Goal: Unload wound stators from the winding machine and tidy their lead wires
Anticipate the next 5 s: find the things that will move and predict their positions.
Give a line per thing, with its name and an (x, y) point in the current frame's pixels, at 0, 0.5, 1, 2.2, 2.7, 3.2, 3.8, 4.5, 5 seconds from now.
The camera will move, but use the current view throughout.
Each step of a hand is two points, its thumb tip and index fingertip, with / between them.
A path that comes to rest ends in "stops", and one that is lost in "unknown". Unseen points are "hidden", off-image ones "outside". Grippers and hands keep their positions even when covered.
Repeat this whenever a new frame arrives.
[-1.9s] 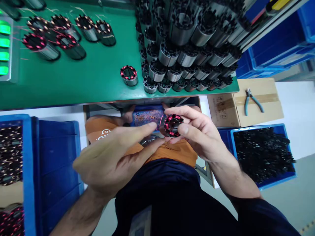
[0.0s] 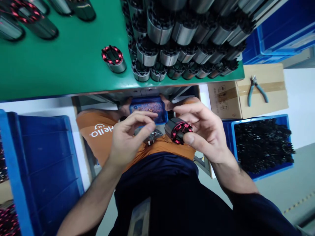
red-wound stator: (178, 130) (173, 136) (165, 142) (154, 144) (160, 153) (164, 150) (166, 149) (161, 148) (161, 147)
left hand: (154, 124)/(155, 127) (157, 128)/(155, 133) (169, 152)/(164, 124) (168, 139)/(156, 139) (159, 140)/(171, 144) (172, 157)/(177, 150) (170, 155)/(171, 141) (163, 148)/(169, 145) (164, 149)/(170, 141)
right hand: (180, 141)/(174, 110) (177, 146)/(169, 112) (164, 151)/(162, 128) (160, 144)/(160, 134) (170, 154)/(168, 152) (180, 158)/(185, 157) (181, 157)/(196, 156) (186, 147)/(194, 140) (189, 154)/(200, 147)

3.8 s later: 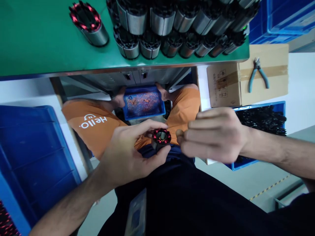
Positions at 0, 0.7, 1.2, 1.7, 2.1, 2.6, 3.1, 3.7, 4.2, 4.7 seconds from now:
red-wound stator: (161, 138) (155, 137) (155, 135) (144, 133) (24, 9) outside stops
copper-wound stator: outside outside outside outside outside outside hidden (160, 92) (155, 108) (162, 128)
left hand: (166, 144)/(167, 129) (157, 137)/(164, 133) (159, 138)/(165, 129) (151, 137)/(147, 127) (59, 34)/(47, 24) outside unknown
right hand: (177, 146)/(193, 144) (183, 134)/(191, 128) (186, 141)/(198, 134) (191, 128)/(193, 128) (169, 142)/(168, 139) (171, 148)/(169, 147) (177, 96)/(156, 49) (169, 89)/(152, 71) (154, 126)/(156, 91) (164, 146)/(157, 101)

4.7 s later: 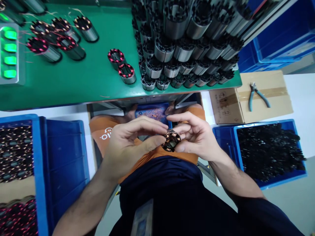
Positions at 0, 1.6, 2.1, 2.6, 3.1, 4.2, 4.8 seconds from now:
copper-wound stator: (171, 140) (157, 138) (154, 136) (155, 143) (161, 144) (169, 145) (170, 146)
right hand: (172, 155)/(167, 119) (161, 152)/(166, 136) (171, 137)/(172, 135) (159, 140)/(159, 132) (170, 147)/(174, 147) (186, 153)/(200, 151) (186, 153)/(203, 154)

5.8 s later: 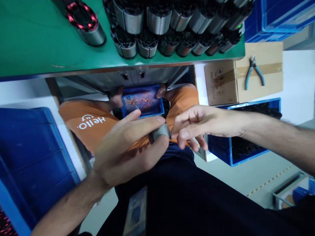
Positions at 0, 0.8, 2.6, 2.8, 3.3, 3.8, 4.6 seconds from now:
copper-wound stator: (160, 132) outside outside stops
copper-wound stator: hidden outside (162, 114) (183, 92) (162, 108) (170, 138) (178, 136)
left hand: (155, 138)/(163, 142) (60, 15)/(45, 6) unknown
right hand: (175, 139)/(179, 144) (176, 134)/(177, 134) (170, 105)/(157, 91) (192, 89)/(173, 71) (165, 120)/(162, 91) (177, 137)/(151, 109) (184, 130)/(154, 106)

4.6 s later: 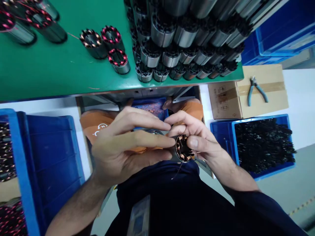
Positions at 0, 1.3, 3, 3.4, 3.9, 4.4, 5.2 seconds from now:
copper-wound stator: (184, 147) hidden (164, 134) (171, 149) (170, 139) (169, 140) (168, 141)
right hand: (189, 143)/(164, 121) (185, 121)/(184, 119) (176, 141)/(179, 140) (188, 157)/(186, 146) (178, 150)/(185, 152) (182, 147)/(185, 148) (179, 153)/(188, 148)

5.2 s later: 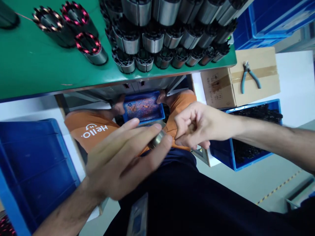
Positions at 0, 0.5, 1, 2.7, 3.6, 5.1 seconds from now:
copper-wound stator: (157, 138) (157, 136) (51, 67) (44, 43) stops
red-wound stator: (7, 15) (7, 15) (7, 15) (158, 115) (167, 116) (155, 140)
left hand: (159, 148)/(170, 138) (152, 144)/(164, 143) (81, 81)/(73, 77) (143, 135)/(140, 133) (136, 125)/(135, 124) (154, 145)/(146, 125)
right hand: (171, 149)/(181, 143) (173, 148)/(178, 146) (175, 130)/(171, 129) (145, 124)/(144, 97) (157, 126)/(159, 102) (152, 140)/(155, 131)

